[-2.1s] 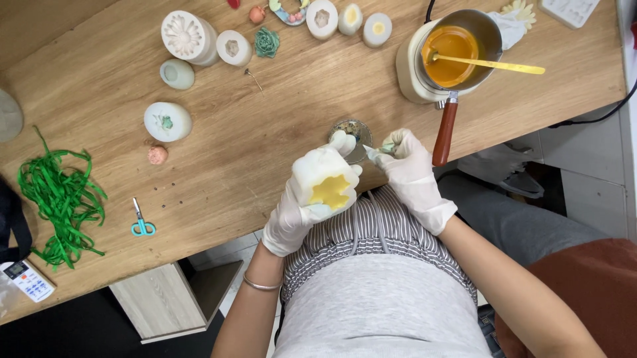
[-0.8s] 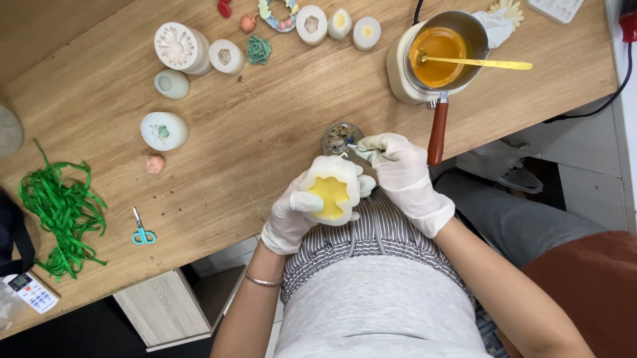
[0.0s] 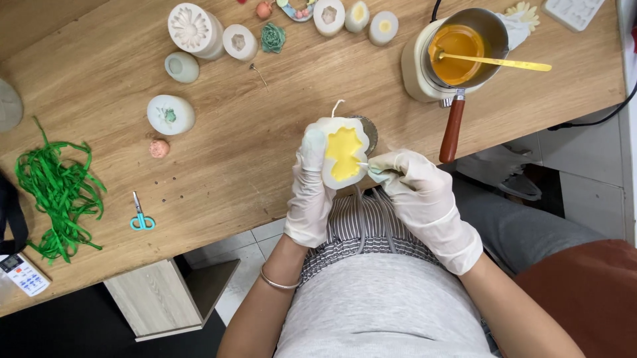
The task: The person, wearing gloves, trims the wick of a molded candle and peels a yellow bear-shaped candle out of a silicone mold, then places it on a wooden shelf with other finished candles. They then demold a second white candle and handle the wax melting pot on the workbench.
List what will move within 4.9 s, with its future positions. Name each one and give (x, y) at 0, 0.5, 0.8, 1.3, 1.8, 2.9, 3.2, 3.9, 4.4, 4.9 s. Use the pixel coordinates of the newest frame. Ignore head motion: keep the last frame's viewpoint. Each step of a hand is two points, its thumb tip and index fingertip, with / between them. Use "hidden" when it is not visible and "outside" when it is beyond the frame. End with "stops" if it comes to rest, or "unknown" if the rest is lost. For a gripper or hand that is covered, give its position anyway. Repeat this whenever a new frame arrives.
yellow bear-shaped candle: (343, 153) (337, 144) (338, 141) (317, 145) (306, 166) (352, 153) (354, 154) (351, 160) (351, 166) (351, 168)
white silicone bear mold: (341, 152) (337, 144) (338, 141) (316, 146) (306, 166) (352, 151) (353, 152) (351, 150) (350, 159) (351, 162)
small white scraper blade: (367, 167) (371, 162) (367, 162) (368, 150) (332, 86) stops
left hand: (313, 141)/(338, 126) (297, 133)/(334, 115) (301, 131)/(328, 116) (282, 139)/(307, 122) (276, 160)/(301, 145) (327, 151)/(330, 127) (325, 150)/(324, 123) (331, 154)/(333, 125) (334, 134)/(341, 137) (318, 130)/(341, 136)
right hand: (383, 175)/(374, 163) (379, 169)/(375, 162) (373, 170)/(369, 163) (372, 157)/(370, 152) (390, 140)/(385, 122) (378, 144)/(371, 134) (382, 143)/(372, 135) (372, 152)/(368, 125) (372, 137)/(361, 134) (381, 131)/(366, 140)

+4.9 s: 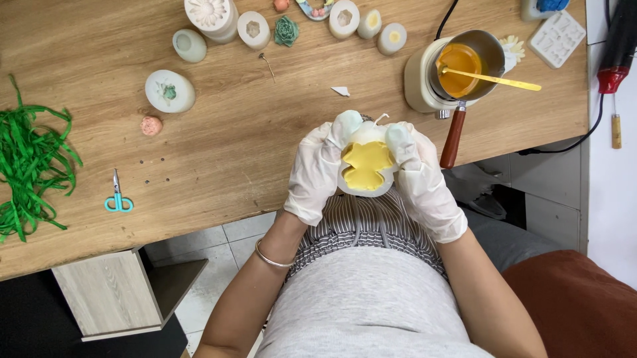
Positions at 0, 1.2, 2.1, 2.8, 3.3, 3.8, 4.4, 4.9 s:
yellow bear-shaped candle: (365, 165) (369, 183) (322, 155) (304, 169) (353, 153) (361, 146) stops
white silicone bear mold: (366, 159) (369, 180) (331, 154) (314, 170) (358, 153) (361, 140) stops
left hand: (341, 125)/(356, 134) (363, 144)/(379, 139) (305, 120)/(342, 132) (290, 136)/(318, 147) (329, 119)/(349, 119) (330, 118)/(334, 101) (314, 107)/(342, 116) (313, 109)/(343, 115)
right hand: (400, 132)/(381, 140) (392, 149)/(371, 155) (596, 160)/(564, 158) (453, 115)/(436, 119) (427, 119)/(404, 115) (394, 117)/(361, 120) (392, 114)/(361, 116) (387, 112)/(357, 117)

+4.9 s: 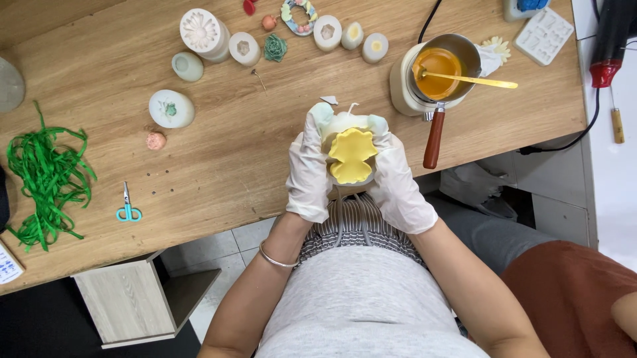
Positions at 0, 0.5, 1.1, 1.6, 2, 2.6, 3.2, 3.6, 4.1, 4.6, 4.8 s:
yellow bear-shaped candle: (351, 155) (354, 149) (351, 138) (352, 142) (356, 150) (339, 148) (349, 153) (355, 171) (346, 176) (397, 155) (396, 157)
white silicone bear mold: (351, 149) (353, 148) (352, 150) (353, 147) (358, 135) (353, 153) (363, 157) (368, 161) (366, 150) (392, 132) (392, 133)
left hand: (305, 118)/(337, 123) (318, 118)/(324, 115) (322, 115)/(333, 114) (324, 121)/(327, 125) (323, 123)/(330, 120) (316, 109)/(340, 117) (333, 117)/(348, 109) (325, 112)/(349, 104) (308, 82)/(363, 112) (374, 72)/(395, 47) (375, 93)/(387, 48)
right hand: (378, 119)/(351, 125) (376, 120)/(357, 120) (377, 117)/(361, 122) (373, 114)/(378, 111) (383, 118)/(382, 100) (377, 126)/(377, 119) (378, 161)/(366, 120) (381, 163)/(365, 111) (400, 169)/(367, 120) (397, 132)/(398, 71) (402, 151)/(400, 83)

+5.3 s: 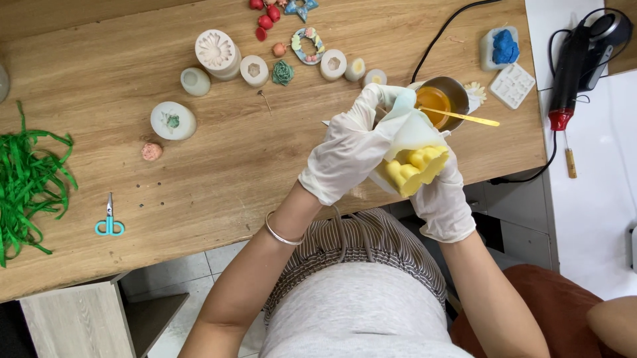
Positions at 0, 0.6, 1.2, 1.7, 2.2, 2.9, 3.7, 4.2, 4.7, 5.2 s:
yellow bear-shaped candle: (417, 169) (373, 176) (389, 156) (391, 133) (377, 143) (348, 138) (362, 132) (366, 135) (367, 137) (371, 133)
white silicone bear mold: (408, 145) (379, 147) (397, 135) (404, 121) (397, 131) (376, 150) (409, 120) (414, 129) (417, 132) (421, 121)
left hand: (407, 115)/(411, 101) (347, 99)/(343, 103) (361, 101)/(361, 104) (402, 161)/(373, 105) (379, 168)/(367, 125) (341, 142)/(339, 145) (374, 156)/(348, 118) (394, 153)/(367, 95) (386, 153)/(383, 111) (400, 143)/(389, 110)
right hand: (430, 142)/(413, 121) (379, 177)/(387, 137) (409, 145)/(398, 123) (414, 137)/(404, 120) (398, 146)/(391, 128) (380, 129)/(373, 135) (414, 139)/(381, 114) (416, 141)/(388, 117) (411, 149)/(400, 118) (423, 131)/(408, 102)

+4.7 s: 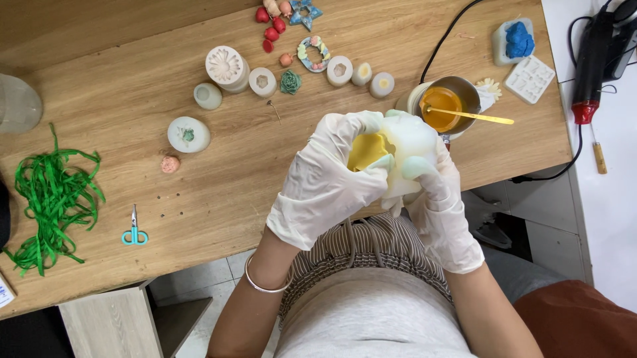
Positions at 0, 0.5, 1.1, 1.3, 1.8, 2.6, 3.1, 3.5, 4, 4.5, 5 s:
yellow bear-shaped candle: (367, 150) (372, 146) (375, 142) (372, 145) (351, 170) (330, 155) (342, 162) (386, 175) (429, 213) (458, 250) hidden
white silicone bear mold: (406, 152) (407, 141) (410, 134) (408, 134) (419, 117) (498, 175) (470, 172) (478, 165) stops
left hand: (386, 167)/(382, 124) (399, 157)/(388, 123) (401, 154)/(390, 116) (405, 154)/(392, 119) (344, 142)/(373, 143) (309, 122)/(347, 112) (308, 140)/(346, 125) (335, 135)/(373, 119) (377, 146)/(403, 123) (399, 221)/(419, 139) (324, 148)/(479, 104)
right hand: (413, 160)/(403, 128) (423, 143)/(410, 111) (435, 148)/(416, 112) (432, 145)/(411, 114) (461, 126)/(421, 112) (515, 170)/(504, 161) (481, 162)/(471, 158) (530, 162)/(523, 161) (445, 132)/(436, 131) (472, 115)/(457, 108) unknown

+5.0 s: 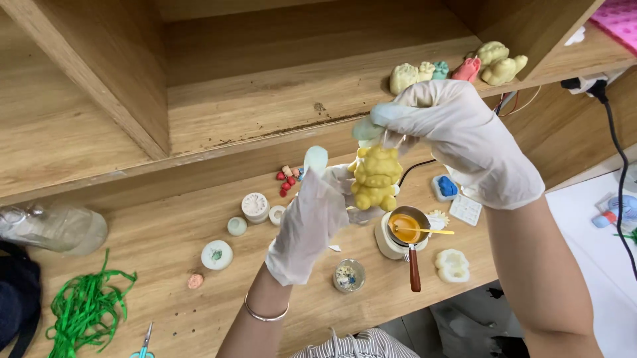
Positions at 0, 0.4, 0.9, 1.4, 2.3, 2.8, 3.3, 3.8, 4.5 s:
yellow bear-shaped candle: (375, 178) (391, 145) outside outside outside outside hidden hidden hidden
small glass cup of wax scraps: (348, 275) (348, 275) (348, 275) (348, 275) (348, 275) (348, 275) (348, 275) (348, 275) (287, 315)
left hand: (312, 166)/(370, 164) (378, 147)/(383, 134) (401, 6)/outside outside outside (352, 269)/(347, 252) (379, 290)/(369, 269) (359, 298)/(322, 246) (309, 331)/(281, 297)
right hand: (383, 110)/(388, 125) (405, 69)/(403, 89) (537, 186)/(511, 193) (536, 225)/(512, 226) (549, 210)/(522, 202) outside unknown

